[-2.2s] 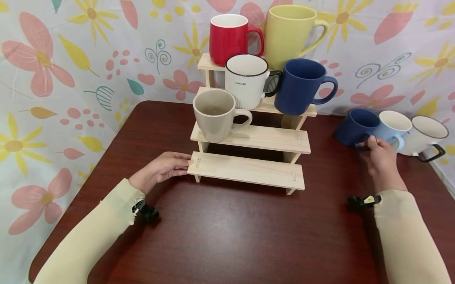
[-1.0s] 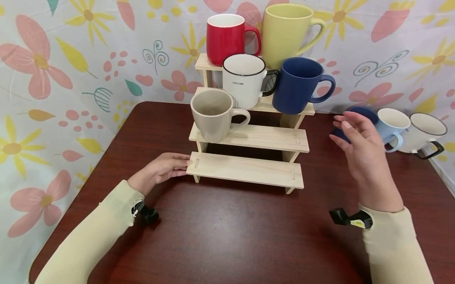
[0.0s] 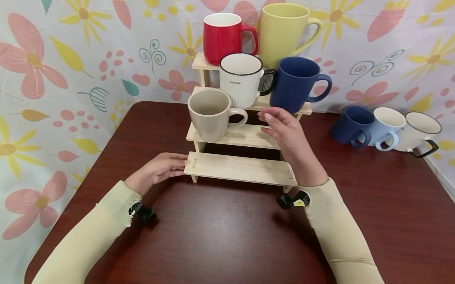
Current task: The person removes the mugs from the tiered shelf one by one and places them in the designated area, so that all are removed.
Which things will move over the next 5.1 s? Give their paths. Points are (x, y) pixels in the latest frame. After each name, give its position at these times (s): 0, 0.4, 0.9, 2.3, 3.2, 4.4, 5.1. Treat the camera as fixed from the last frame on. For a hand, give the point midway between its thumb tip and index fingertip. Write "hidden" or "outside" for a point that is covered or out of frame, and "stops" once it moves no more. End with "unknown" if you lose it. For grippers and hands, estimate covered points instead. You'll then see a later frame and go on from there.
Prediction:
beige mug: (210, 115) (210, 115) (209, 115) (219, 120) (256, 125) (311, 122) (343, 126)
right hand: (272, 113) (259, 112) (248, 113) (255, 126) (292, 134) (352, 138) (384, 144)

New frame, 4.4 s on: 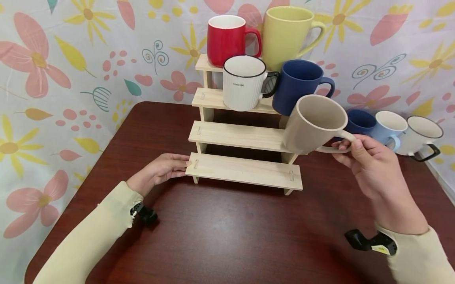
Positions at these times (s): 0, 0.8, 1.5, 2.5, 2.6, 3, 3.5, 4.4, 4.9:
beige mug: (314, 125) (345, 129) (339, 133) (328, 133) (328, 132) (328, 131) (328, 129) (328, 124) (328, 122)
right hand: (355, 141) (386, 148) (368, 151) (350, 145) (350, 144) (350, 144) (346, 143) (344, 138) (343, 135)

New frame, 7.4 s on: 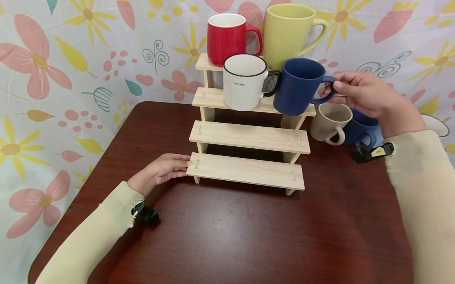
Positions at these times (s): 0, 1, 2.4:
large navy blue mug: (299, 86) (301, 87) (380, 108)
right hand: (338, 87) (338, 86) (427, 115)

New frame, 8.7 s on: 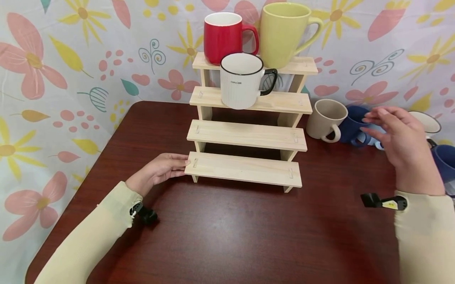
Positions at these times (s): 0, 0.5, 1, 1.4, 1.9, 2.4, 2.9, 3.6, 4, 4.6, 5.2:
white ribbed mug with black rim and lettering: (241, 80) (241, 80) (241, 80) (241, 80) (241, 81) (241, 81) (243, 82) (259, 90) (277, 97) (313, 122) (352, 140)
right hand: (383, 110) (332, 91) (295, 76) (281, 74) (276, 76) (276, 81) (278, 82) (295, 95) (314, 108) (354, 136) (393, 158)

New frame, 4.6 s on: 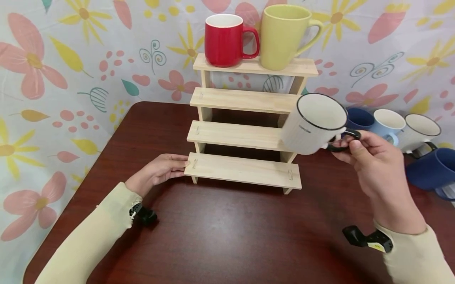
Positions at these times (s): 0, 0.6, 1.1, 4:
white ribbed mug with black rim and lettering: (313, 124) (352, 142) (376, 146) hidden
right hand: (354, 139) (392, 161) (415, 165) unknown

